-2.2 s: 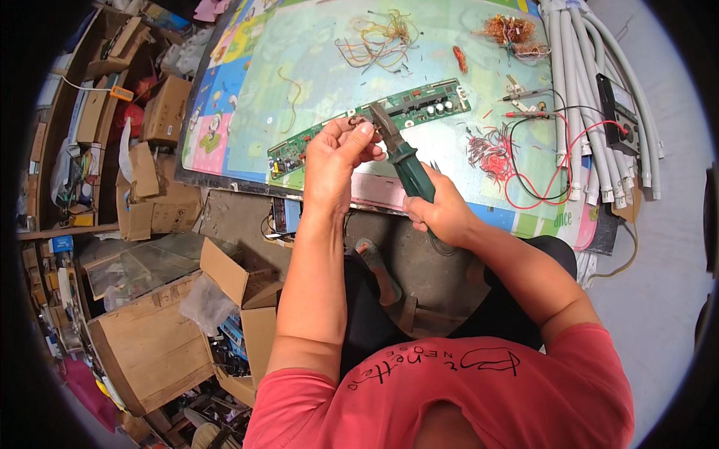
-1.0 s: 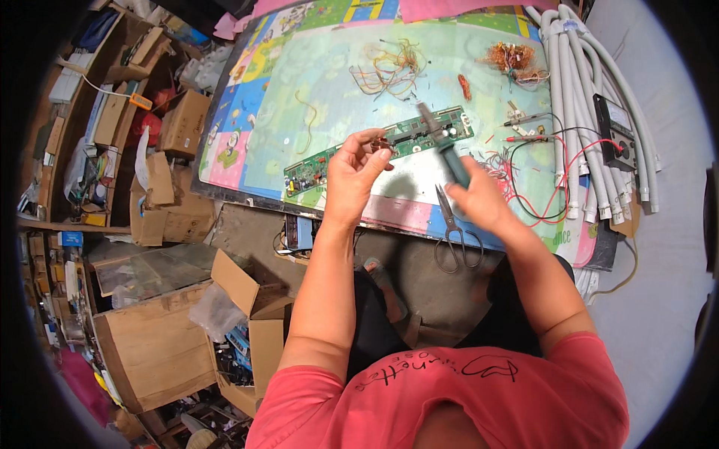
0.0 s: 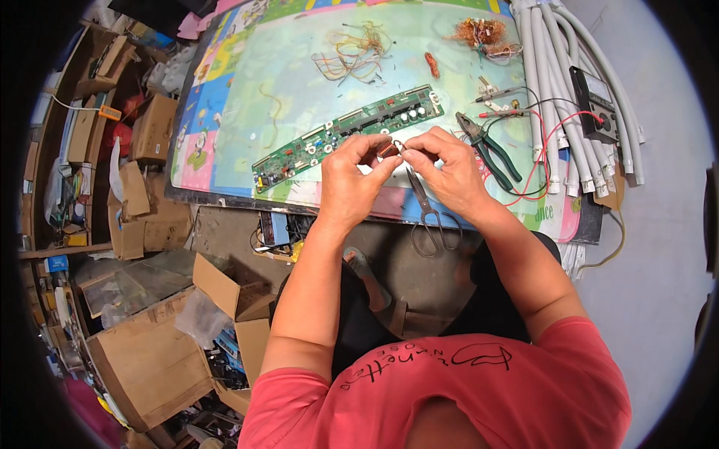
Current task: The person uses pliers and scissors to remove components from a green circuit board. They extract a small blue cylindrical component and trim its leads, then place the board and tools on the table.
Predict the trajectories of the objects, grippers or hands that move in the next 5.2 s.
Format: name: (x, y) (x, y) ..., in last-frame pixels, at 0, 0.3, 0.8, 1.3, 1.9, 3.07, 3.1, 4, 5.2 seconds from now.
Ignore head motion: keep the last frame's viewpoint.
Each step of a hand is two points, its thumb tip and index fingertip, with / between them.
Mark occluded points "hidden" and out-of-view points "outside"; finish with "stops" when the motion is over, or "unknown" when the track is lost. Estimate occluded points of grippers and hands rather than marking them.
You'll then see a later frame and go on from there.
small copper coil component: (388, 149) (397, 149) (415, 162) (411, 149) (419, 150) (382, 118) (378, 118) (320, 111) (395, 107)
small orange copper wire hank: (431, 64) (431, 64) (431, 64) (431, 64) (431, 64) (431, 64) (431, 64) (434, 59) (404, 106)
left hand: (395, 160)/(388, 144) (403, 162)/(399, 137) (412, 174)/(417, 146) (415, 162)/(415, 146) (416, 155)/(422, 150) (368, 110)/(382, 116) (366, 110)/(377, 117) (320, 114)/(324, 107) (386, 106)/(398, 99)
right hand: (408, 157)/(407, 148) (416, 158)/(421, 155) (426, 161)/(436, 165) (440, 130)/(439, 149) (426, 167)/(423, 140) (462, 102)/(445, 110) (460, 103)/(444, 112) (435, 66)/(446, 62) (410, 116)/(410, 98)

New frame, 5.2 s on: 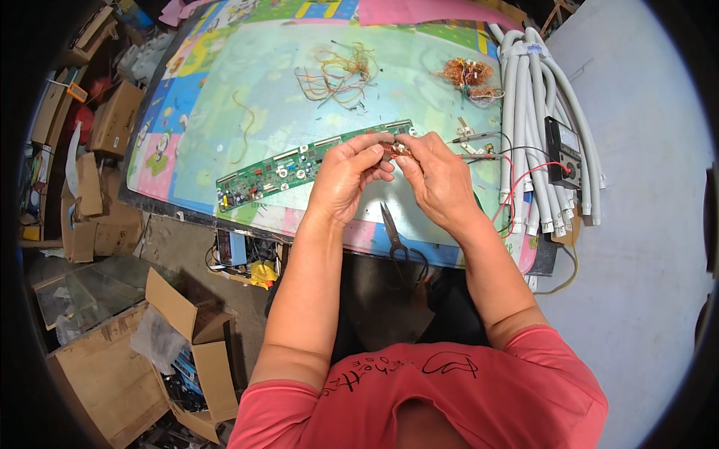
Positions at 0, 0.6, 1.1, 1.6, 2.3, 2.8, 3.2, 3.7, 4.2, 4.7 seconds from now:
small copper coil component: (389, 148) (385, 153) (385, 155) (393, 160) (394, 155) (392, 157) (390, 155) (396, 155) (394, 158) (396, 161)
small orange copper wire hank: (400, 150) (400, 156) (404, 162) (400, 162) (401, 158) (399, 160) (398, 158) (405, 160) stops
left hand: (381, 147)/(392, 139) (378, 145)/(388, 143) (379, 145)/(388, 143) (388, 149)/(397, 148) (388, 150)/(394, 142) (391, 152)/(396, 140) (393, 155)/(398, 143) (393, 153)/(390, 143) (394, 159)/(392, 148) (390, 149)/(392, 149)
right hand: (404, 161)/(407, 141) (418, 161)/(415, 156) (432, 167)/(425, 157) (414, 167)/(411, 161) (412, 162)/(412, 158) (411, 166)/(411, 158) (406, 161)/(419, 158) (415, 161)/(417, 157) (410, 162)/(413, 160) (414, 167)/(417, 161)

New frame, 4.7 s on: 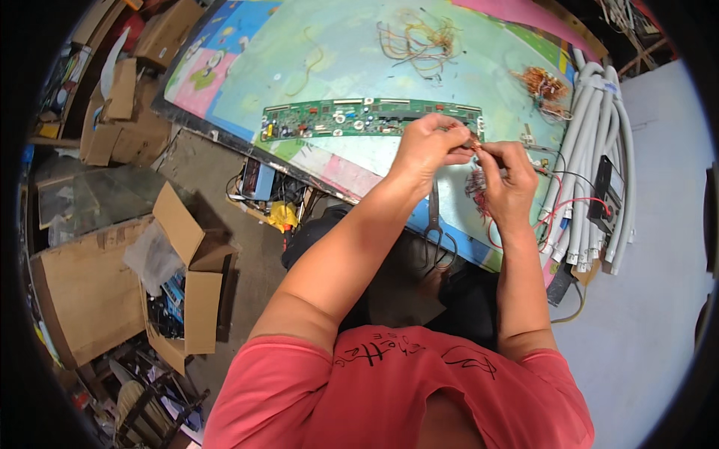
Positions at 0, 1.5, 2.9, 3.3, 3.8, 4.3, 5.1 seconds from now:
long green circuit board: (371, 118) (371, 118) (371, 118) (367, 121) (368, 123) (370, 128) (396, 122)
small copper coil component: (470, 141) (495, 95) (499, 99) stops
small orange copper wire hank: (475, 146) (493, 93) (499, 99) stops
left hand: (465, 128)/(464, 129) (438, 113)/(438, 112) (477, 215)/(484, 202) (477, 214)/(482, 201) (476, 214)/(482, 200) (488, 205)/(480, 192) (411, 124)/(418, 125)
right hand: (483, 153)/(488, 148) (500, 105)/(504, 106) (451, 144)/(451, 113) (451, 143)/(451, 115) (451, 142)/(452, 115) (462, 152)/(464, 122) (482, 174)/(495, 142)

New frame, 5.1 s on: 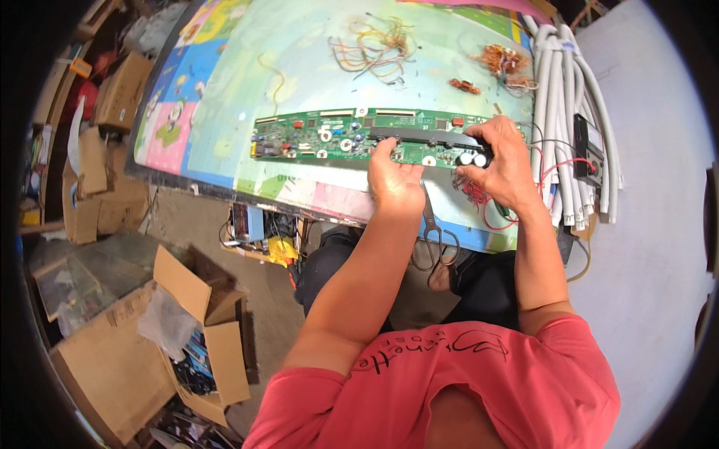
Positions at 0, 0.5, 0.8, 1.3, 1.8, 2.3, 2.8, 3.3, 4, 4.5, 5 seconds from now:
long green circuit board: (371, 135) (336, 114) (341, 110) (339, 110) (374, 111) (391, 110) (398, 108) (405, 107) (373, 140) (377, 135) (299, 81)
left hand: (388, 136)/(394, 134) (385, 114)/(374, 106) (382, 108)/(377, 97) (397, 129)/(388, 118) (441, 158)/(429, 134) (460, 178)/(449, 154) (463, 182)/(453, 163) (469, 171)/(449, 154) (391, 102)/(391, 92) (409, 126)/(405, 98) (399, 38)/(399, 8)
right hand: (468, 169)/(473, 135) (471, 171)/(485, 131) (522, 137)/(516, 119) (509, 136)/(506, 132) (481, 144)/(481, 132) (462, 143)/(460, 131) (463, 137)/(454, 141) (468, 137)/(460, 141) (426, 164)/(415, 169) (429, 163)/(417, 161) (491, 133)/(478, 131)

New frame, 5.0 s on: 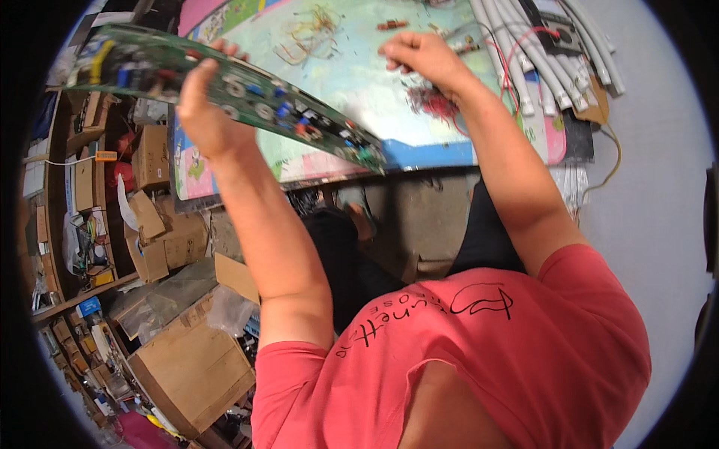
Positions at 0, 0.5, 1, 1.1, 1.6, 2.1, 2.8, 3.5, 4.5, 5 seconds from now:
green-handled pliers: (444, 83) (444, 83) (444, 83) (444, 83) (444, 83) (444, 83) (444, 83) (447, 82) (391, 45) (370, 79)
long green circuit board: (242, 95) (265, 83) (314, 125) (318, 126) (319, 129) (323, 134) (309, 132) (310, 139) (295, 129) (291, 130)
left hand: (206, 64)/(213, 42) (280, 93)/(234, 46) (320, 133)/(293, 87) (327, 137)/(303, 90) (332, 146)/(343, 127) (324, 157)/(346, 126) (310, 148)/(331, 122) (309, 148)/(329, 127) (302, 137)/(311, 127) (298, 141)/(307, 130)
right hand: (385, 49)/(381, 55) (415, 33)/(401, 37) (405, 78)/(392, 86) (404, 79)/(388, 87) (360, 89)/(362, 99) (345, 106)/(340, 114) (445, 66)/(446, 60) (466, 108)/(471, 78) (404, 96)/(390, 87) (383, 128)/(372, 131)

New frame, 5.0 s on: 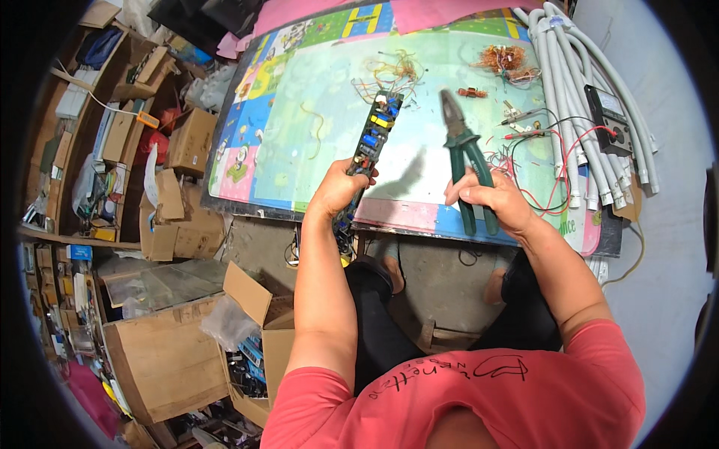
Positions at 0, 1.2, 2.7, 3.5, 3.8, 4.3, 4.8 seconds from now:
green-handled pliers: (463, 146) (431, 191) (444, 183) (447, 183) (442, 186) (441, 197) (425, 197)
long green circuit board: (361, 168) (360, 182) (376, 187) (376, 189) (373, 189) (377, 192) (381, 186)
left hand: (365, 182)/(375, 173) (364, 193)/(371, 184) (377, 207)/(385, 196) (378, 208)/(388, 197) (376, 208)/(385, 199) (377, 211)/(387, 202) (385, 207)/(394, 198)
right hand: (463, 197)/(449, 197) (468, 243)/(430, 234) (484, 213)/(445, 216) (475, 211)/(451, 207) (469, 214)/(440, 206) (464, 233)/(427, 224) (435, 239)/(410, 227)

